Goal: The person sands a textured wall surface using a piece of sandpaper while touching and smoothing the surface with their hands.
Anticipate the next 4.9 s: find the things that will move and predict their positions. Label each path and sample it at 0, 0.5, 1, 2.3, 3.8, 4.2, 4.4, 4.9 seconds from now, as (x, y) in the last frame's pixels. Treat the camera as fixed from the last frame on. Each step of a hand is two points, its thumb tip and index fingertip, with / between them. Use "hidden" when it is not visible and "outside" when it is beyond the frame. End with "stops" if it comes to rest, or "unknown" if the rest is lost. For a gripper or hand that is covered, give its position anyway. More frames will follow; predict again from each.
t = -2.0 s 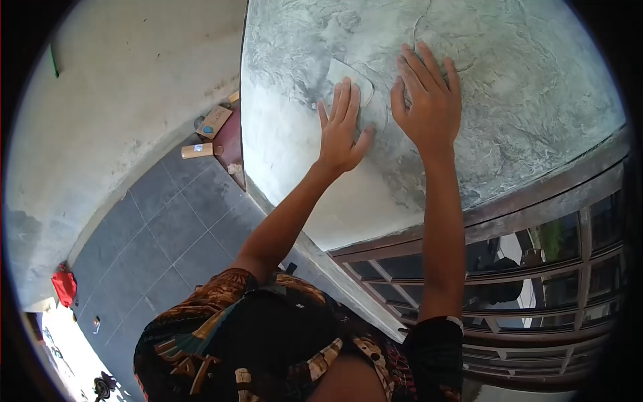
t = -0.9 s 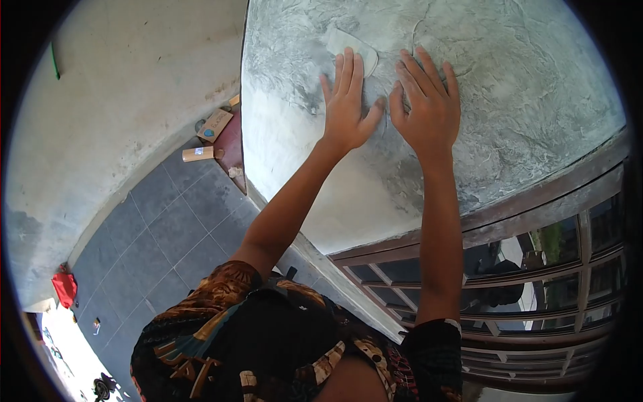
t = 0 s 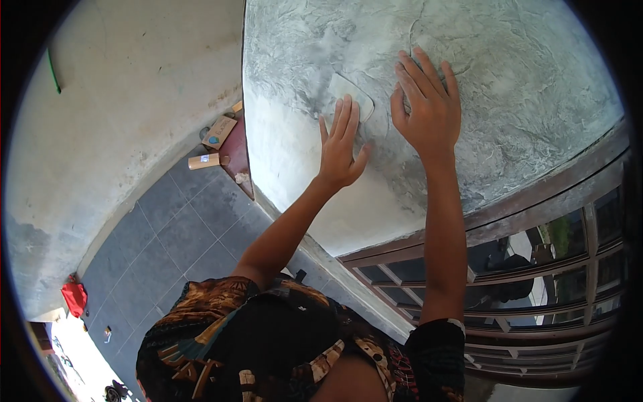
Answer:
pale gray sandpaper piece: (350, 71) (347, 50) (352, 95) (353, 55) (351, 100) (349, 84) (352, 78) (352, 87)

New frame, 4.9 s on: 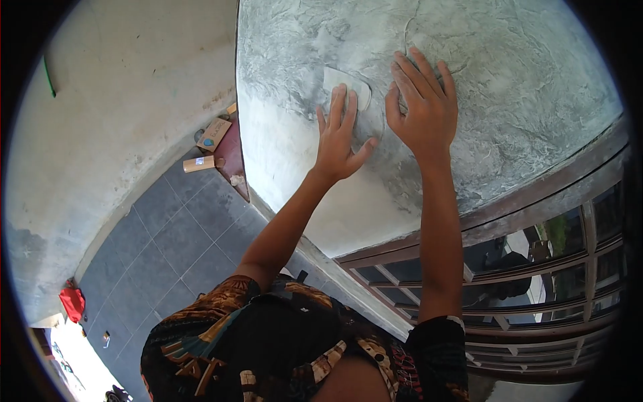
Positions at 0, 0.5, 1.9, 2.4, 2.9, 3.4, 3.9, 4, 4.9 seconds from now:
pale gray sandpaper piece: (347, 87) (350, 84) (389, 90) (359, 127) (364, 111) (369, 93) (357, 128) stops
left hand: (375, 143)/(353, 96) (380, 139)/(353, 91) (326, 87)/(349, 73) (326, 83)/(349, 71) (325, 78)/(349, 69) (339, 51)/(365, 55) (336, 61)/(368, 58) (338, 61)/(370, 57) unknown
right hand: (398, 85)/(396, 70) (399, 87)/(396, 72) (332, 99)/(368, 84) (319, 117)/(354, 109) unknown

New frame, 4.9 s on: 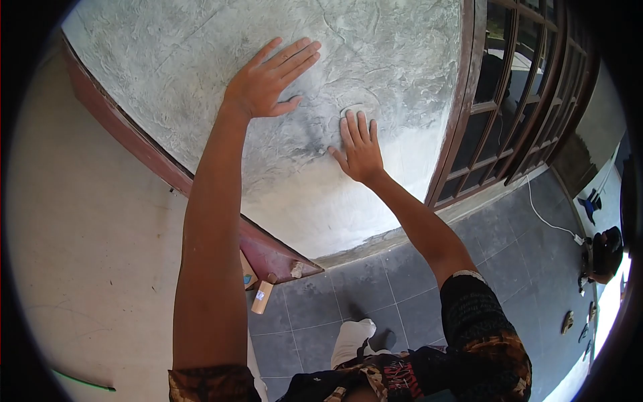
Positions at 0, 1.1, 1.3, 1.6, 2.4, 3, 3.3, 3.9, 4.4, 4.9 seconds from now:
pale gray sandpaper piece: (356, 119) (356, 122) (344, 90) (343, 78) (353, 116) (347, 83) (343, 75) (343, 70) (343, 65) (352, 114)
right hand: (328, 142)/(340, 110) (327, 146)/(341, 114) (318, 130)/(331, 96) (318, 121)/(331, 86) (325, 136)/(337, 104) (317, 121)/(332, 86) (312, 117)/(328, 82) unknown

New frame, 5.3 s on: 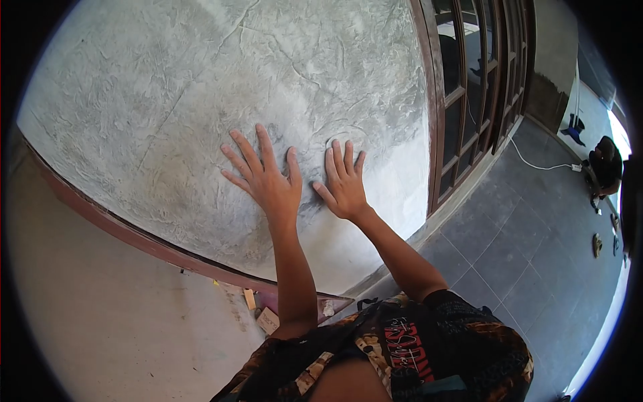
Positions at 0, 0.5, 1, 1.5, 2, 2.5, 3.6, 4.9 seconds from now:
pale gray sandpaper piece: (342, 150) (326, 117) (345, 160) (329, 110) (338, 150) (331, 122) (326, 107) (334, 132)
right hand: (312, 181)/(326, 144) (305, 165)/(318, 127) (316, 185)/(327, 150) (304, 160)/(323, 119) (314, 186)/(325, 145) (308, 174)/(321, 133) (303, 161)/(315, 119) (303, 171)/(321, 135)

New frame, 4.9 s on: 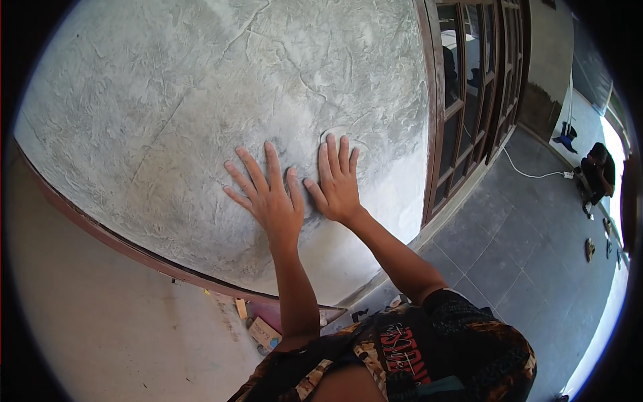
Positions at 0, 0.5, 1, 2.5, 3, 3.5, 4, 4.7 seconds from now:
pale gray sandpaper piece: (337, 146) (340, 135) (340, 164) (342, 124) (344, 148) (342, 135) (346, 145) (343, 164)
right hand: (304, 186)/(323, 148) (307, 177)/(329, 141) (311, 196)/(330, 160) (310, 173)/(327, 134) (317, 184)/(331, 144) (318, 184)/(327, 144) (322, 183)/(334, 141) (319, 198)/(330, 158)

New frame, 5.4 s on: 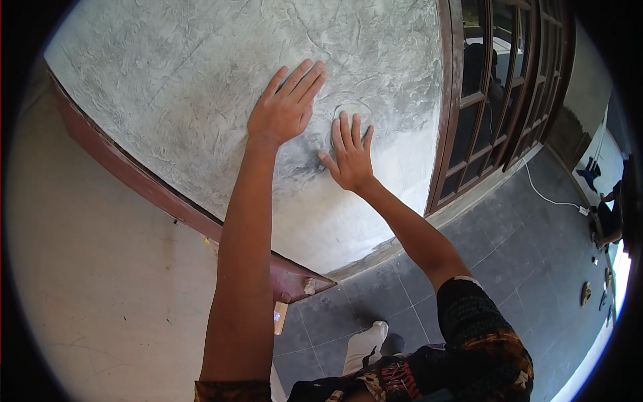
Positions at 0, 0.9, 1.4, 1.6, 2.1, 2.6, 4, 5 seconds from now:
pale gray sandpaper piece: (348, 125) (354, 89) (341, 135) (341, 136) (341, 138) (348, 83) (344, 98) (338, 94)
right hand: (319, 145)/(336, 112) (323, 121)/(344, 88) (315, 152)/(330, 118) unknown

